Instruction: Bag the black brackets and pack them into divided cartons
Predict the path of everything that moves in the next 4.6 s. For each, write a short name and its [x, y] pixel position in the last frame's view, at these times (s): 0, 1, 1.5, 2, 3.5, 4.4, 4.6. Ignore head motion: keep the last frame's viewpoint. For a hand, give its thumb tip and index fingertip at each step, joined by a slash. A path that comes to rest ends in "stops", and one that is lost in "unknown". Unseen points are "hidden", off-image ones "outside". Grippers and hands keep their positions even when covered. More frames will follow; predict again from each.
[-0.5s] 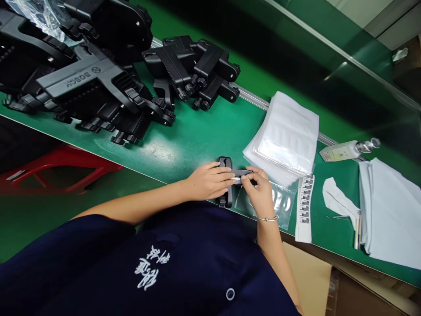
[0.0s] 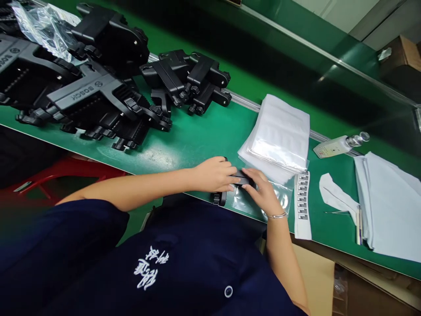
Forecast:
black bracket: [235, 178] [304, 216] [296, 233] [289, 248] [261, 189] [256, 222] [277, 252]
clear plastic bag: [250, 202] [254, 190] [256, 188] [268, 192] [271, 204] [265, 221] [292, 259]
left hand: [232, 187]/[238, 179] [258, 233]/[269, 216] [257, 199]/[252, 199] [253, 189]/[251, 193] [298, 246]/[302, 240] [251, 227]/[275, 193] [266, 248]/[299, 224]
right hand: [243, 185]/[240, 171] [324, 238]/[311, 219] unknown

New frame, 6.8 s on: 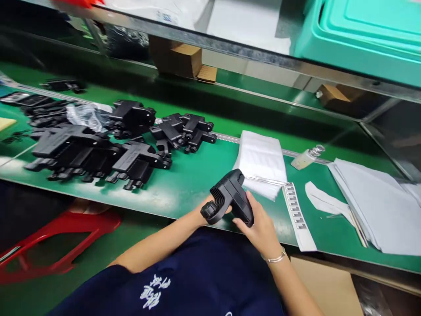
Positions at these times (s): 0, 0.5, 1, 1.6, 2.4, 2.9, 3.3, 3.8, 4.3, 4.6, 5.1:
black bracket: [230, 197] [245, 207] [251, 204] [234, 208] [244, 202] [241, 199] [226, 184] [246, 206] [248, 205] [242, 202] [233, 202]
left hand: [231, 204]/[234, 188] [235, 206]/[231, 194] [239, 216]/[238, 191] [226, 194]/[230, 189] [226, 187]/[228, 185] [227, 185]/[230, 185] [209, 170]/[216, 177] [239, 208]/[244, 181] [234, 222]/[239, 182] [224, 199]/[231, 183] [229, 186]/[237, 198]
right hand: [239, 219]/[250, 193] [268, 207]/[256, 212] [271, 218]/[270, 205] [259, 232]/[254, 218] [263, 210]/[259, 207] [262, 203]/[260, 207] [233, 221]/[228, 209] [263, 198]/[249, 196] [268, 212]/[263, 196] [270, 211]/[260, 198] [239, 214]/[249, 206]

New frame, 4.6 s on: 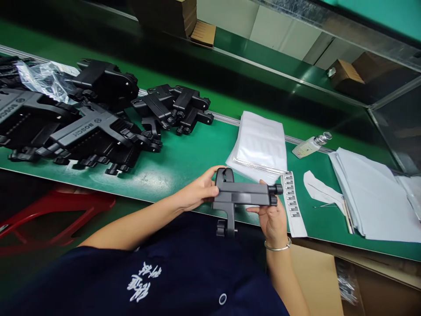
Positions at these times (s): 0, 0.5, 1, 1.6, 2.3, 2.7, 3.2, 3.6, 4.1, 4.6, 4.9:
black bracket: [239, 194] [230, 192] [219, 179] [234, 184] [234, 184] [234, 184] [232, 189] [228, 189] [228, 189] [229, 187] [232, 190]
white label sheet: [293, 204] [293, 204] [291, 204] [285, 205] [283, 204] [287, 201] stops
small label sticker: hidden hidden hidden hidden [292, 224] [296, 208] [235, 189] [234, 191] [234, 192] [234, 192] [238, 194]
left hand: [220, 190]/[228, 171] [226, 173]/[234, 186] [218, 164]/[216, 155] [283, 217]/[285, 207] [293, 220]/[292, 215] [243, 175]/[245, 167] [224, 183]/[232, 177] [224, 183]/[232, 177] [224, 182]/[232, 177] [227, 195]/[233, 190] [227, 202]/[234, 196]
right hand: [269, 204]/[259, 188] [236, 205]/[247, 197] [305, 219]/[313, 219] [294, 233]/[295, 223] [298, 230]/[294, 229] [298, 216]/[296, 212] [240, 187]/[241, 192] [240, 187]/[241, 192] [239, 187]/[242, 192] [239, 188]/[241, 194] [246, 199]/[243, 184]

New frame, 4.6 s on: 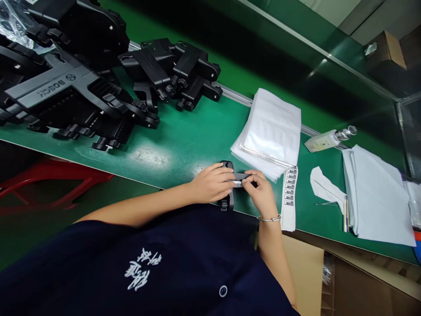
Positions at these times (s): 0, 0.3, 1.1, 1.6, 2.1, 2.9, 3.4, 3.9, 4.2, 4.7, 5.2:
black bracket: [234, 180] [237, 184] [272, 194] [303, 202] [303, 206] [308, 208] [285, 207] [264, 206] [250, 205] [279, 193] [275, 197]
small label sticker: [237, 183] [241, 186] [261, 196] hidden hidden hidden hidden hidden [250, 201] [271, 189] hidden
clear plastic bag: hidden hidden [280, 130] [279, 135] [277, 135] [242, 152] [237, 165] [242, 158] [236, 165] [257, 173] [271, 206]
clear plastic bag: hidden hidden hidden hidden hidden [242, 137] [237, 148] [226, 150] stops
left hand: [230, 187]/[237, 181] [229, 194]/[237, 187] [257, 152]/[263, 148] [261, 144]/[257, 146] [254, 145]/[252, 147] [227, 174]/[223, 174] [237, 203]/[248, 187] [240, 177]/[239, 179] [235, 175]/[236, 177] [259, 191]/[271, 185] [294, 250]/[318, 254]
right hand: [244, 180]/[245, 186] [249, 192]/[248, 176] [273, 213]/[266, 204] [298, 218]/[297, 201] [301, 218]/[296, 201] [305, 220]/[294, 202] unknown

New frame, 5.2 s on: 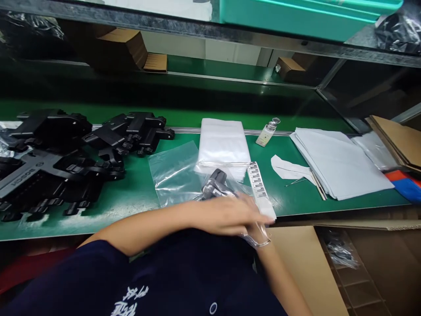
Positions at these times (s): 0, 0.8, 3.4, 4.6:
black bracket: [218, 188] [214, 204] hidden hidden
black bracket: [32, 174] hidden [108, 180] [210, 195]
left hand: [246, 225]/[268, 220] [213, 214]/[216, 180] [136, 184]/[160, 170] [199, 191]/[205, 181]
right hand: [232, 212]/[226, 201] [210, 212]/[215, 198] [193, 210]/[203, 178] [239, 203]/[235, 195]

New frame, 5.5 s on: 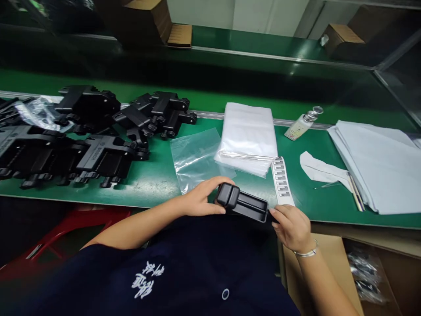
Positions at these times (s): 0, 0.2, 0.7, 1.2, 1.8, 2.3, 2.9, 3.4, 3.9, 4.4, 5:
black bracket: [241, 203] [240, 207] [233, 188] [224, 186] [225, 184] [232, 179] [222, 177] [209, 171] [231, 182] [242, 199] [246, 192]
left hand: [226, 213]/[234, 185] [223, 219]/[235, 196] [217, 179]/[220, 167] [209, 174]/[214, 165] [210, 178]/[213, 162] [210, 166]/[218, 159] [204, 170]/[209, 160] [189, 154]/[200, 161] [208, 172]/[220, 159] [237, 177]/[242, 166] [226, 180]/[234, 178]
right hand: [274, 220]/[267, 212] [274, 202]/[264, 200] [271, 198]/[263, 187] [258, 189]/[256, 182] [264, 184]/[256, 183] [255, 182]/[252, 189] [248, 177]/[243, 190] [230, 187]/[226, 183] [250, 182]/[249, 175] [260, 188]/[246, 184] [269, 200]/[267, 190]

